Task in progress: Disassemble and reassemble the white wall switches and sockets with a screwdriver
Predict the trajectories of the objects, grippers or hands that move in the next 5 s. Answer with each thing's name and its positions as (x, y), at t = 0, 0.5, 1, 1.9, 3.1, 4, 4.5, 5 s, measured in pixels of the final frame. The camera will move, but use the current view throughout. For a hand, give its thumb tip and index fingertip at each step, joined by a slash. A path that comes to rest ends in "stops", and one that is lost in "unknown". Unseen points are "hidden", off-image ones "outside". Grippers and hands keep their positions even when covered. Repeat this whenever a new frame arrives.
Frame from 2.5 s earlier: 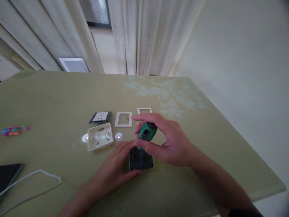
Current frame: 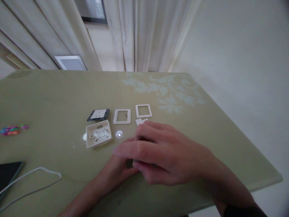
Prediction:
green-handled screwdriver: hidden (147, 129) (157, 127) (157, 129) (161, 129) (193, 113) (198, 113) (196, 112)
black switch module: hidden (148, 148) (150, 144) (147, 148) (148, 150) (155, 146) (153, 146) (152, 148)
white mounting box: hidden (147, 154) (151, 151) (148, 153) (148, 154) (156, 147) (155, 147) (154, 150)
right hand: (137, 153)/(123, 144) (139, 137)/(133, 123) (158, 132)/(137, 106) (146, 138)/(134, 112) (145, 135)/(137, 110) (182, 99)/(192, 80) (187, 99)/(199, 78) (184, 99)/(195, 78)

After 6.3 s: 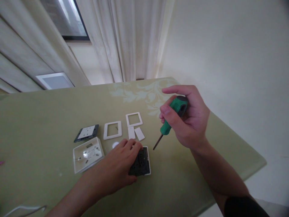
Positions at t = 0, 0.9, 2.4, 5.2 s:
green-handled screwdriver: (170, 120) (165, 107) (138, 128) (189, 102)
black switch module: (140, 162) (136, 140) (125, 131) (164, 92)
left hand: (132, 176)/(142, 155) (136, 150)/(142, 126) (117, 124)/(123, 119) (139, 99)/(141, 108)
right hand: (161, 106)/(165, 92) (156, 109)/(149, 103) (128, 147)/(123, 118) (161, 108)/(171, 81)

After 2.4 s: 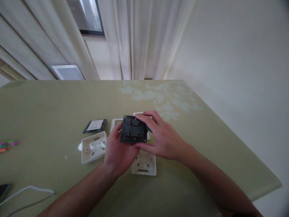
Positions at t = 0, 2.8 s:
green-handled screwdriver: (149, 128) (209, 109)
black switch module: (134, 130) (183, 95)
left hand: (127, 121)/(133, 117) (150, 99)/(149, 108)
right hand: (136, 146)/(134, 117) (179, 112)/(192, 84)

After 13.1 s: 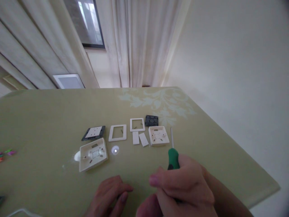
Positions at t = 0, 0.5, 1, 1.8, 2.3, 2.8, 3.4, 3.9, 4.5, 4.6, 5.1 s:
green-handled screwdriver: hidden hidden hidden (166, 151) (162, 166) (166, 157) hidden hidden hidden hidden hidden
white mounting box: (93, 154) (93, 154) (99, 154) (133, 191) stops
white socket module with dark rim: (93, 133) (93, 133) (93, 133) (93, 133) (93, 133) (93, 133) (99, 132) (108, 141) (135, 164) stops
left hand: (123, 193)/(131, 193) (112, 179)/(120, 176) (104, 154)/(94, 141) (133, 180)/(134, 163) (110, 125)/(141, 121) (112, 125)/(141, 123) (100, 138)/(99, 124) (110, 150)/(114, 129) (131, 179)/(140, 153) (131, 178)/(139, 153) (132, 180)/(139, 152)

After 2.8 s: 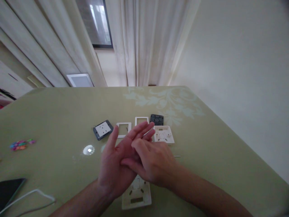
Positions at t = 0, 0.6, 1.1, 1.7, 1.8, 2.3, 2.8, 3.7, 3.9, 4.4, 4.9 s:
green-handled screwdriver: (171, 157) hidden hidden hidden hidden hidden hidden hidden hidden hidden (168, 134)
white mounting box: (137, 190) (137, 190) (137, 190) (137, 190) (137, 190) (137, 190) (137, 190) (136, 169) (136, 169) (137, 169) (139, 166)
white socket module with dark rim: (103, 129) (106, 128) (114, 137) (138, 161) (138, 161) (139, 161) (139, 160) (137, 161) stops
left hand: (118, 122)/(146, 121) (107, 134)/(106, 121) (115, 146)/(120, 127) (134, 176)/(144, 151) (135, 175)/(143, 151) (136, 177)/(143, 150) (136, 174)/(144, 150) (120, 177)/(132, 153) (123, 175)/(132, 156) (123, 175)/(132, 157) (127, 160)/(130, 144)
right hand: (124, 158)/(135, 149) (141, 166)/(143, 153) (142, 156)/(145, 157) (148, 135)/(149, 131) (148, 136)/(149, 132) (146, 139)/(147, 133) (147, 147)/(145, 149) (146, 157)/(143, 147) (145, 166)/(144, 151) (144, 166)/(143, 153) (149, 136)/(147, 126)

